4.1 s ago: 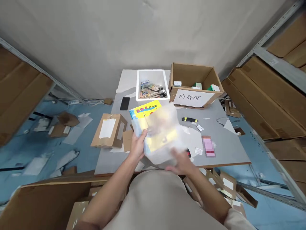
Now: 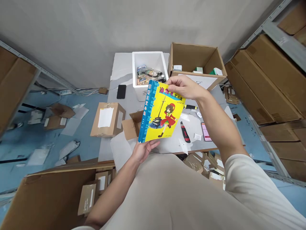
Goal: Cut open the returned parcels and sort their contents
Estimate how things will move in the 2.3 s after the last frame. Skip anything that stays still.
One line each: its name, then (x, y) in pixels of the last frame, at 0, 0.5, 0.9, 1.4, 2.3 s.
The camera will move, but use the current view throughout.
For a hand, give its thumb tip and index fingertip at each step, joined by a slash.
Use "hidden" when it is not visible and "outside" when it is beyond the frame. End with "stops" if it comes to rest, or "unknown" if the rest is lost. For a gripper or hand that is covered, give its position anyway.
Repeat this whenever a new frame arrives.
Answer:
yellow illustrated book: (162, 112) (166, 116) (160, 108) (146, 81) (142, 66)
left hand: (151, 138)/(152, 132) (146, 136)/(149, 134) (142, 130)/(146, 130) (127, 135)/(129, 135) (121, 118)/(139, 113)
right hand: (167, 89)/(166, 93) (168, 90)/(168, 92) (165, 91)/(162, 90) (159, 77)/(158, 78) (147, 96)/(143, 90)

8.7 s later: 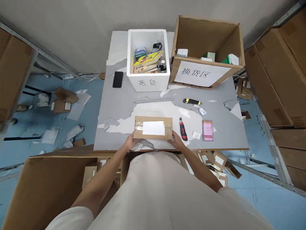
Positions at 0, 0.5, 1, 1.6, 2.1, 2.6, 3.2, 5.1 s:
red and black utility knife: (183, 130) (183, 130) (183, 130) (183, 130) (183, 130) (183, 130) (183, 130) (163, 111)
left hand: (143, 140)/(140, 133) (142, 136)/(142, 130) (142, 140)/(142, 133) (141, 137)/(142, 131) (142, 129)/(142, 126) (141, 136)/(141, 126) (141, 128)/(140, 124) (144, 136)/(146, 130)
right hand: (168, 142)/(169, 129) (171, 134)/(170, 130) (171, 142)/(171, 133) (175, 133)/(174, 138) (175, 126)/(172, 125) (170, 136)/(171, 125) (173, 127)/(173, 127) (167, 120)/(165, 111)

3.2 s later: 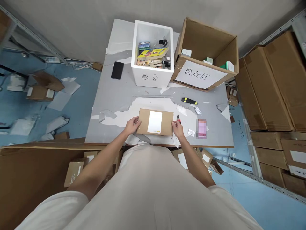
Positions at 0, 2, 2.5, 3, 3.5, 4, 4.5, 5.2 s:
red and black utility knife: (178, 119) (166, 106) (150, 116) (159, 117) (188, 122) (183, 126) (182, 126) (183, 138)
left hand: (142, 121)/(140, 117) (145, 128)/(147, 123) (144, 128)/(147, 122) (144, 128)/(146, 123) (145, 128)/(147, 123) (149, 131)/(148, 108) (148, 129)/(149, 108) (149, 128)/(149, 107)
right hand: (173, 122)/(172, 123) (169, 114)/(168, 106) (158, 119)/(149, 115) (168, 118)/(158, 116) (196, 126)/(189, 120) (186, 131)/(185, 125) (185, 130)/(183, 124) (185, 141)/(183, 134)

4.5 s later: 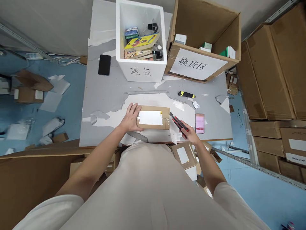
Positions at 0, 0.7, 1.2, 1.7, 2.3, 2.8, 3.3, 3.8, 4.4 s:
red and black utility knife: (179, 124) (180, 136) (176, 126) (166, 94) (167, 134) (174, 115) (177, 129) (179, 126) (177, 125)
left hand: (142, 130)/(142, 107) (143, 129)/(142, 107) (133, 108)/(133, 103) (140, 134)/(139, 132) (146, 97)/(147, 94) (129, 123)/(125, 118) (147, 133)/(141, 114) (148, 132)/(141, 114) unknown
right hand: (181, 129)/(180, 121) (182, 140)/(179, 132) (176, 129)/(175, 127) (166, 97)/(167, 96) (167, 135)/(164, 131) (175, 117)/(174, 116) (179, 134)/(180, 127) (181, 131)/(182, 123) (180, 131)/(180, 123)

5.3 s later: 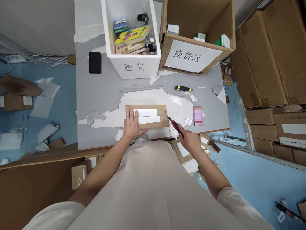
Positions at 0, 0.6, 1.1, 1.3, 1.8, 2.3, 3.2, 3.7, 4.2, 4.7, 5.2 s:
taped cardboard parcel with white labels: (147, 116) (148, 116) (147, 115) (146, 116) (145, 112) (145, 112) (144, 114) (144, 113) (143, 112) (146, 109) (145, 109)
red and black utility knife: (175, 126) (183, 127) (172, 117) (171, 113) (168, 105) (168, 116) (141, 115) (138, 115) (186, 110) (174, 109) (170, 106)
left hand: (149, 129)/(138, 111) (147, 130)/(138, 111) (134, 128)/(131, 120) (129, 120)/(129, 119) (127, 112)/(129, 112) (130, 127)/(131, 124) (137, 128)/(139, 124) (137, 127)/(139, 123) (137, 126)/(138, 122) (142, 128)/(131, 107) (140, 127)/(130, 105)
right hand: (181, 135)/(179, 125) (184, 135)/(184, 127) (173, 119)/(172, 118) (171, 114)/(171, 112) (168, 107)/(168, 107) (169, 118)/(169, 118) (149, 118)/(140, 112) (148, 117)/(136, 114) (193, 111)/(183, 109) (176, 114)/(176, 106) (173, 111)/(171, 104)

